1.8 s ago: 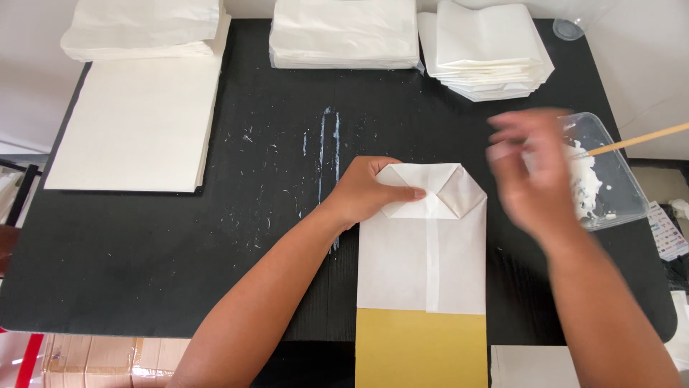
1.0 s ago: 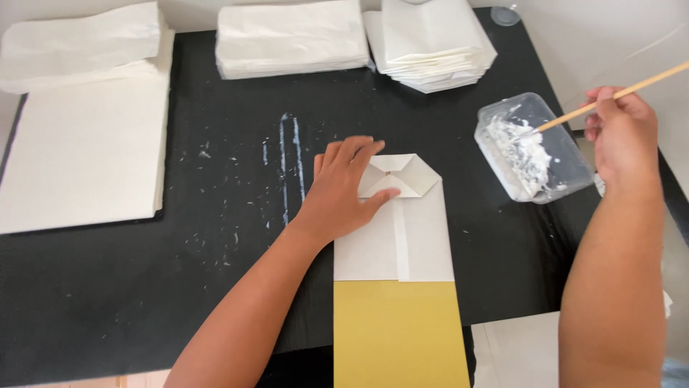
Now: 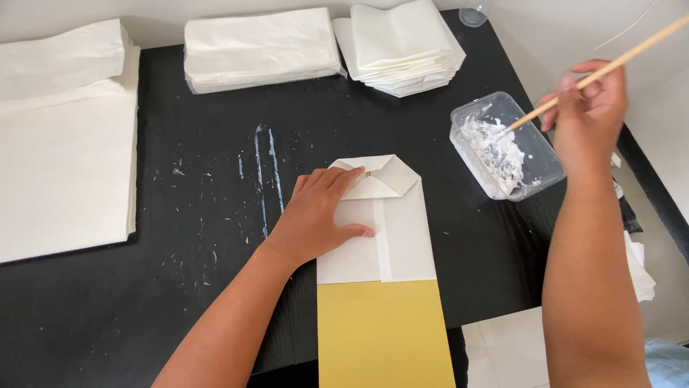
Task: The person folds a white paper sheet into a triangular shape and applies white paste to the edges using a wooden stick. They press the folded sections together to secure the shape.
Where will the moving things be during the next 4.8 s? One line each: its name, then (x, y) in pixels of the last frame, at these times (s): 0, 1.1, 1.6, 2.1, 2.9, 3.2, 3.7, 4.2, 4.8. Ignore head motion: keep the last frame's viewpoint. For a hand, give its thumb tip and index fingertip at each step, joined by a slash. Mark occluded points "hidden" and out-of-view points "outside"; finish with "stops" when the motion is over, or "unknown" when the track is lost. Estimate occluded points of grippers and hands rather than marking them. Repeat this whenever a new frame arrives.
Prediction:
long wooden glue brush: (595, 75) (592, 83) (576, 94) (568, 97) (559, 101) (562, 103) (560, 105) (559, 106) (504, 111)
left hand: (372, 232)/(366, 175) (370, 234)/(359, 179) (374, 217)/(374, 182) (365, 211)/(384, 180) (357, 199)/(364, 176) (357, 190)/(377, 177) (361, 188)/(373, 175) (342, 188)/(381, 172) (352, 227)/(368, 225)
right hand: (571, 75)/(573, 72) (576, 73)/(586, 77) (604, 68)/(598, 78) (604, 70)/(597, 74) (599, 72)/(593, 73) (591, 76)/(586, 76) (596, 76)/(590, 76) (594, 76)/(586, 77) (535, 87)/(539, 78)

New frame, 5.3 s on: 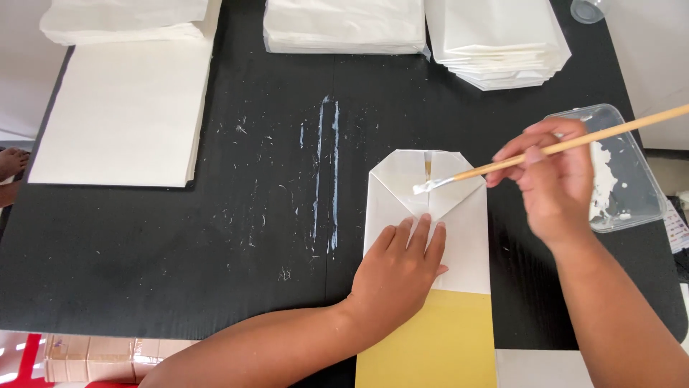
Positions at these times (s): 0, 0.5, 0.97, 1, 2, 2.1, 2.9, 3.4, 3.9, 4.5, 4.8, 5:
white paper bag with yellow card insert: (454, 267) (457, 265) (456, 266) (456, 266) (429, 264) stops
long wooden glue brush: (560, 147) (538, 142) (539, 137) (539, 136) (551, 155) (552, 160) (548, 171) (549, 163) (554, 158) (559, 146) (561, 143) (564, 143)
left hand: (445, 266)/(439, 227) (449, 280)/(442, 234) (449, 280)/(436, 238) (449, 281)/(436, 238) (383, 183)/(426, 189) (383, 180)/(432, 189) (384, 183)/(431, 201) stops
right hand: (527, 150)/(530, 137) (492, 154)/(500, 146) (491, 154)/(497, 146) (490, 155)/(496, 147) (511, 163)/(517, 154) (514, 162)/(522, 155) (491, 183)/(498, 177) (517, 161)/(524, 156) (507, 166)/(513, 159) (503, 164)/(506, 158) (515, 155)/(519, 148) (528, 144)/(534, 136)

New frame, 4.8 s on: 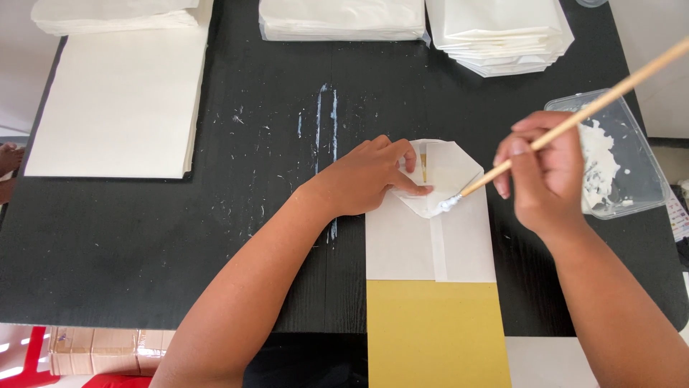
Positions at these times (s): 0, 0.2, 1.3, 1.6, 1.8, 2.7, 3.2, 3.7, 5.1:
long wooden glue brush: (566, 125) (570, 125) (573, 124) (547, 151) (545, 146) (660, 96) (654, 53) stops
left hand: (379, 171)/(429, 192) (379, 172)/(428, 192) (380, 172)/(427, 191) (391, 171)/(417, 180) (397, 179)/(413, 177) (415, 207)/(433, 176) (409, 189)/(420, 162) (396, 193)/(401, 192) (404, 189)/(419, 170)
right hand: (518, 140)/(522, 133) (532, 128)/(538, 120) (545, 115)/(561, 113) (500, 159)/(512, 151) (485, 162)/(494, 150) (649, 89)/(671, 73) (554, 132)/(575, 118) (445, 194)/(432, 191) (457, 190)/(442, 179)

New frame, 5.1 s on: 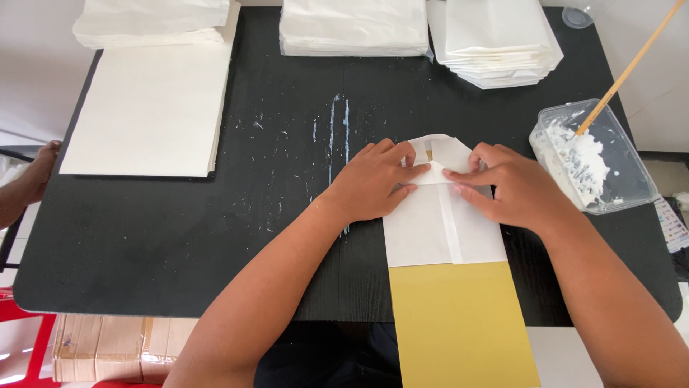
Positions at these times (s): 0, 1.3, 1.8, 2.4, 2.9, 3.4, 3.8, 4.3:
white paper bag with yellow card insert: (446, 247) (445, 224) (440, 224) (443, 226) (438, 217) stops
left hand: (413, 186)/(427, 169) (417, 178)/(420, 150) (413, 178)/(420, 150) (414, 178)/(420, 152) (411, 179)/(418, 155) (413, 172)/(416, 150) (420, 175)/(412, 150) (409, 167)/(409, 144)

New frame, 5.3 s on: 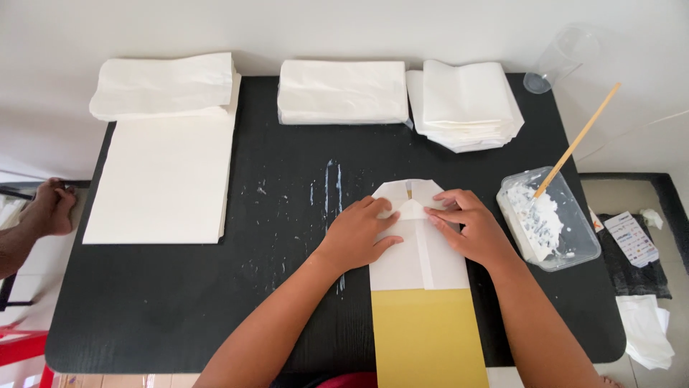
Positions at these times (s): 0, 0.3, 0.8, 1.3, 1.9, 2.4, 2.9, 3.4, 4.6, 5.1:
long wooden glue brush: (577, 141) (577, 141) (577, 141) (577, 141) (577, 141) (578, 144) (673, 153) (669, 181) (644, 187) (643, 193)
left hand: (399, 240)/(394, 221) (400, 226)/(393, 220) (405, 203)/(387, 181) (412, 197)/(403, 161) (410, 202)/(392, 164) (410, 209)/(399, 170) (408, 204)/(396, 172) stops
right hand: (431, 222)/(424, 215) (432, 215)/(434, 190) (439, 206)/(443, 180) (434, 212)/(443, 178) (442, 206)/(442, 183) (572, 149)/(583, 158) (622, 159)/(621, 160) (618, 172)/(633, 169) (614, 179)/(632, 166) (596, 195)/(607, 173)

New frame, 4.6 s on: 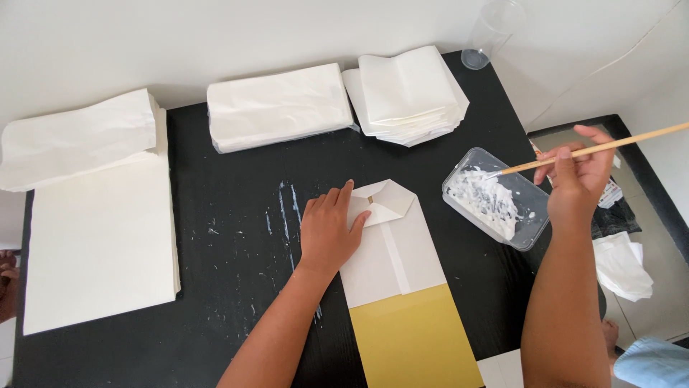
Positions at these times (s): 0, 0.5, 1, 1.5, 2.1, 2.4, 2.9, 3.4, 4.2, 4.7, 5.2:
long wooden glue brush: (592, 149) (592, 156) (594, 160) (586, 158) (572, 158) (574, 159) (577, 160) (582, 167) (465, 154) (440, 171) (430, 172)
left hand: (366, 211)/(350, 183) (365, 211)/(350, 183) (365, 212)/(350, 182) (408, 244)/(392, 209) (408, 245)/(391, 202) (407, 245)/(391, 203) (408, 246)/(390, 203) (408, 248)/(390, 203) (408, 240)/(381, 190) (404, 239)/(382, 197) (404, 239)/(382, 197)
right hand: (562, 148)/(576, 132) (548, 167)/(554, 144) (574, 165)/(587, 138) (584, 150)/(599, 138) (541, 162)/(554, 144) (544, 165)/(553, 146) (552, 162)/(566, 143) (582, 157)/(603, 141) (422, 153)/(438, 136) (393, 174)/(404, 153) (385, 178)/(394, 156)

